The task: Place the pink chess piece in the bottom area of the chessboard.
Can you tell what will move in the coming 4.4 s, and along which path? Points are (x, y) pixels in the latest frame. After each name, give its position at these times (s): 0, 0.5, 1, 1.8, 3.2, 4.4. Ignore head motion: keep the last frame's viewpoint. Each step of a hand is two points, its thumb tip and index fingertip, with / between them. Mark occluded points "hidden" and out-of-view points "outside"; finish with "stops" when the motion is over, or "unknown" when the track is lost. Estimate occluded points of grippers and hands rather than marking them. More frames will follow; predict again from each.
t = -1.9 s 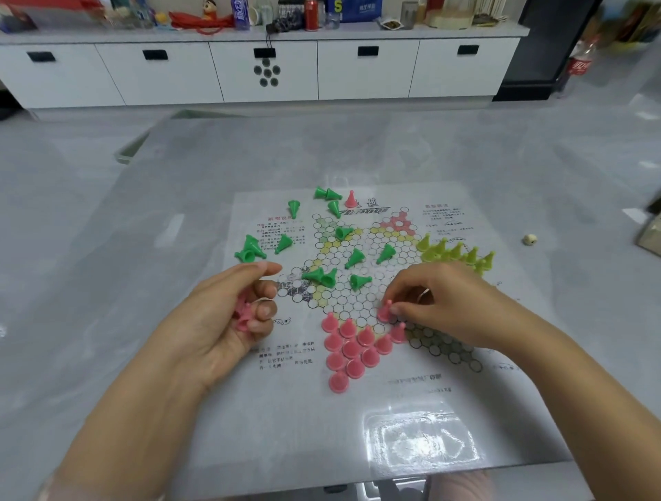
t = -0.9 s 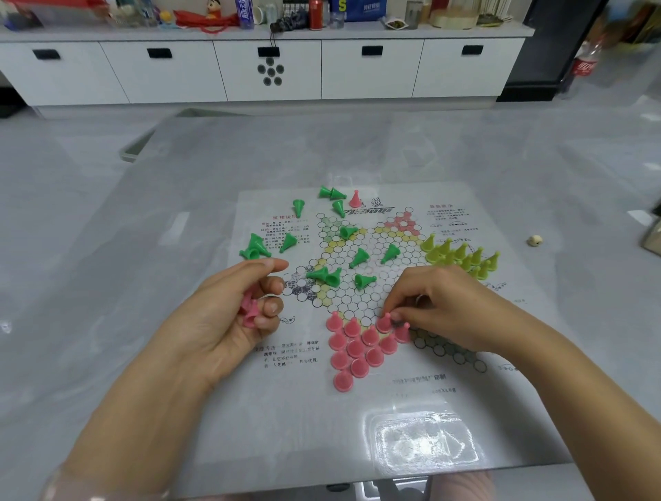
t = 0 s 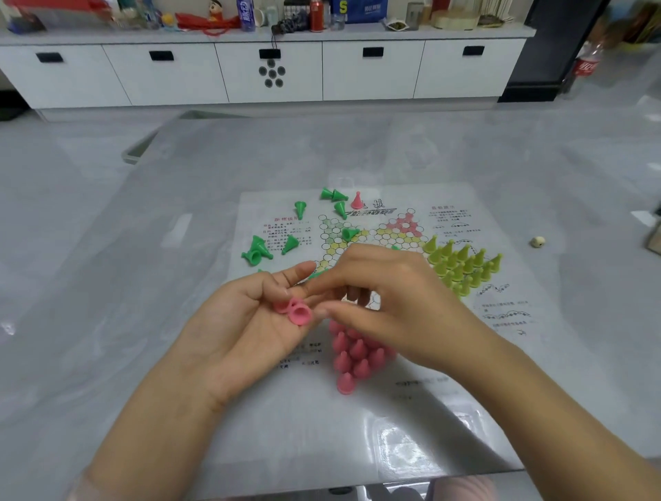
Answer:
pink cone chess piece: (299, 313) (315, 318) (372, 280) (364, 314) (370, 321) (370, 321)
pink cone chess piece: (282, 306) (289, 306) (271, 312) (264, 311) (279, 285) (325, 301)
pink cone chess piece: (357, 201) (357, 201) (357, 201) (357, 201) (357, 201) (363, 270)
left hand: (294, 309)/(318, 261) (291, 300)/(316, 257) (284, 296)/(298, 267) (280, 273)/(300, 270) (301, 283)/(277, 263) (329, 286)/(341, 289)
right hand: (312, 310)/(304, 293) (312, 322)/(301, 311) (366, 273)/(367, 270) (364, 298)/(359, 310) (375, 188)/(365, 189) (373, 263)/(356, 269)

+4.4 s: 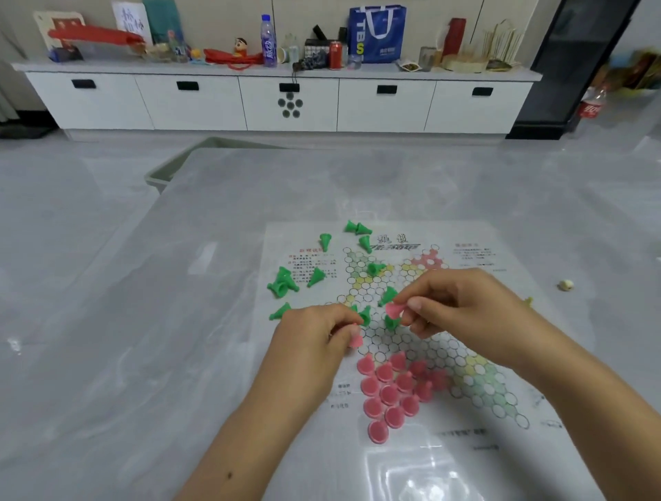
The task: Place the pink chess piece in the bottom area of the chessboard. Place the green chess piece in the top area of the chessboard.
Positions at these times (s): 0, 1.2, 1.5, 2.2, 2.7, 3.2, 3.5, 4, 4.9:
pink cone chess piece: (393, 309) (381, 354) stops
handful of green cone pieces: (282, 283) (282, 283) (282, 283) (282, 283) (282, 283) (294, 280) (297, 282) (274, 286) (233, 301)
left hand: (360, 325)/(373, 328) (372, 333)/(388, 331) (371, 332)/(386, 327) (369, 332)/(385, 317) (299, 290)/(281, 239) (304, 296)/(302, 258) (295, 300)/(299, 275) (268, 286)/(257, 263) (238, 287)/(238, 267)
right hand: (406, 304)/(391, 310) (373, 339)/(370, 346) (373, 341)/(371, 347) (376, 337)/(371, 343) (415, 292)/(405, 264) (340, 304)/(328, 263) (298, 294)/(284, 257) (275, 287)/(270, 282) (209, 300)/(200, 288)

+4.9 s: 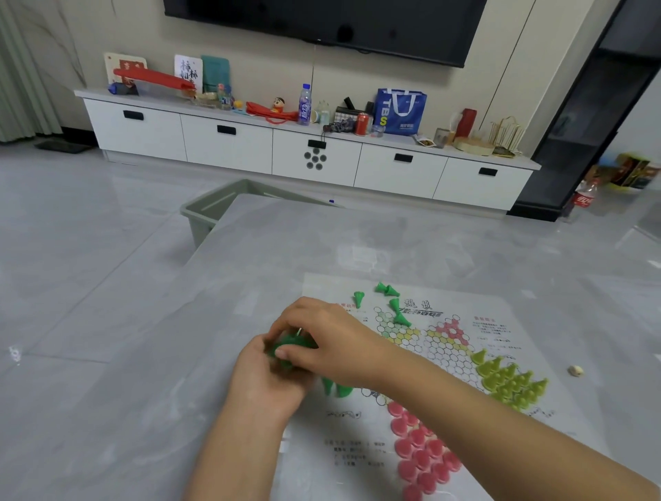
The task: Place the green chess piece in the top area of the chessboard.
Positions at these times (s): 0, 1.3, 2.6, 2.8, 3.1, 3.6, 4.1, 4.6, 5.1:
handful of green cone pieces: (289, 348) (255, 341) (307, 352) (314, 350) (300, 352) (307, 345) (303, 342) (301, 343) (337, 358)
cluster of green cone pieces: (388, 295) (316, 335) (314, 322) stops
green cone chess piece: hidden hidden hidden (332, 326) (387, 288) (378, 306) stops
green cone chess piece: hidden hidden hidden hidden hidden (312, 369) (385, 402) (386, 407) (345, 324)
left hand: (291, 334)/(298, 317) (257, 317)/(262, 302) (310, 333)/(320, 329) (318, 327)/(337, 322) (309, 324)/(319, 321) (310, 319)/(326, 316) (308, 324)/(321, 317) (306, 326)/(320, 318) (347, 330)/(360, 337)
right hand: (273, 345)/(263, 332) (308, 361)/(314, 303) (314, 359)/(301, 345) (330, 332)/(328, 326) (388, 286)/(386, 285) (378, 302)/(377, 300) (372, 325)/(363, 328) (368, 392)/(372, 383) (340, 306)/(339, 310)

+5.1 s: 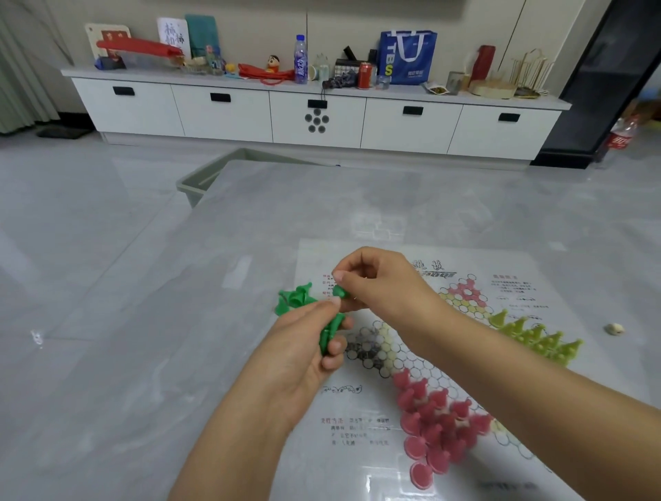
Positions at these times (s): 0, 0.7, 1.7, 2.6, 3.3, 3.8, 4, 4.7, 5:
handful of green cone pieces: (330, 331) (315, 320) (306, 320) (304, 316) (304, 317) (305, 315) (305, 315) (315, 321) (318, 325)
green cone chess piece: (340, 292) (405, 237) (384, 281) stops
left hand: (341, 299)/(357, 306) (322, 290)/(335, 298) (312, 294)/(328, 286) (309, 295)/(327, 286) (309, 294)/(328, 286) (308, 294)/(327, 285) (308, 293)/(326, 285) (319, 296)/(345, 286) (327, 300)/(353, 293)
right hand: (333, 273)/(331, 277) (404, 242)/(400, 234) (384, 278)/(386, 273) (385, 267)/(377, 266) (381, 282)/(386, 275) (385, 278)/(387, 276) (382, 279)/(384, 276) (344, 301)/(330, 290) (355, 292)/(330, 293)

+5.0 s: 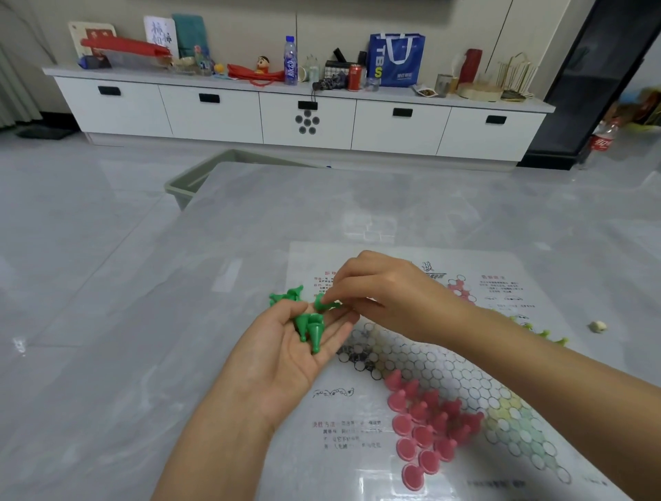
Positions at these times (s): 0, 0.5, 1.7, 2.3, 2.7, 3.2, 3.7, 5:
handful of green cone pieces: (309, 329) (306, 336) hidden (320, 337) (316, 343) (311, 350) (324, 335) (300, 338)
green cone chess piece: (323, 304) (404, 261) (385, 276) stops
green cone chess piece: hidden hidden hidden (329, 312) (330, 315) (385, 294) (377, 296) hidden
left hand: (318, 303)/(344, 296) (321, 317)/(330, 308) (313, 297)/(330, 290) (320, 302)/(333, 307) (323, 295)/(331, 324) (309, 336)/(323, 308) (318, 327)/(326, 309) (275, 270)/(290, 291)
right hand: (346, 294)/(321, 296) (404, 252)/(405, 254) (385, 276)/(382, 271) (394, 265)/(384, 257) (333, 315)/(331, 307) (389, 283)/(389, 282) (378, 287)/(379, 287) (301, 296)/(301, 292)

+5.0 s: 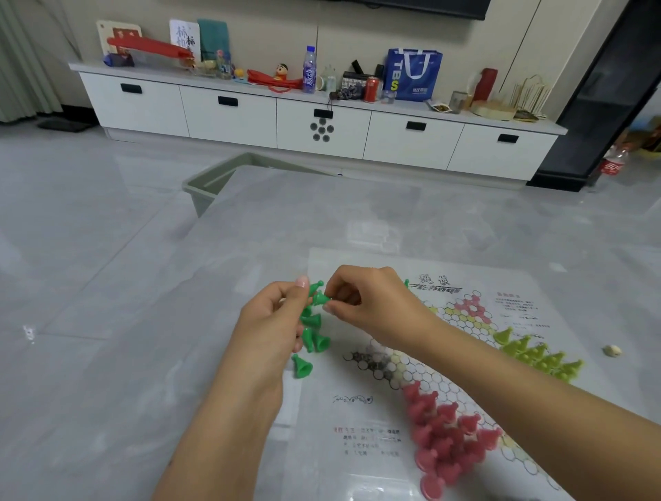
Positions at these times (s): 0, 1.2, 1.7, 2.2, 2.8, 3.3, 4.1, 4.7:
green cone chess piece: (321, 299) (418, 304) (406, 300) stops
green cone chess piece: hidden (349, 301) (347, 301) (353, 305) (377, 317) (421, 296) stops
left hand: (304, 275)/(318, 296) (333, 293)/(347, 306) (332, 292)/(345, 304) (339, 299)/(344, 302) (361, 312)/(358, 316) (313, 340)/(333, 309) (307, 276)/(315, 285) (273, 273)/(276, 276)
right hand: (324, 302)/(324, 298) (420, 301)/(418, 294) (408, 297)/(407, 292) (419, 286)/(421, 288) (367, 323)/(365, 319) (422, 295)/(422, 292) (425, 288)/(422, 284) (300, 342)/(300, 312)

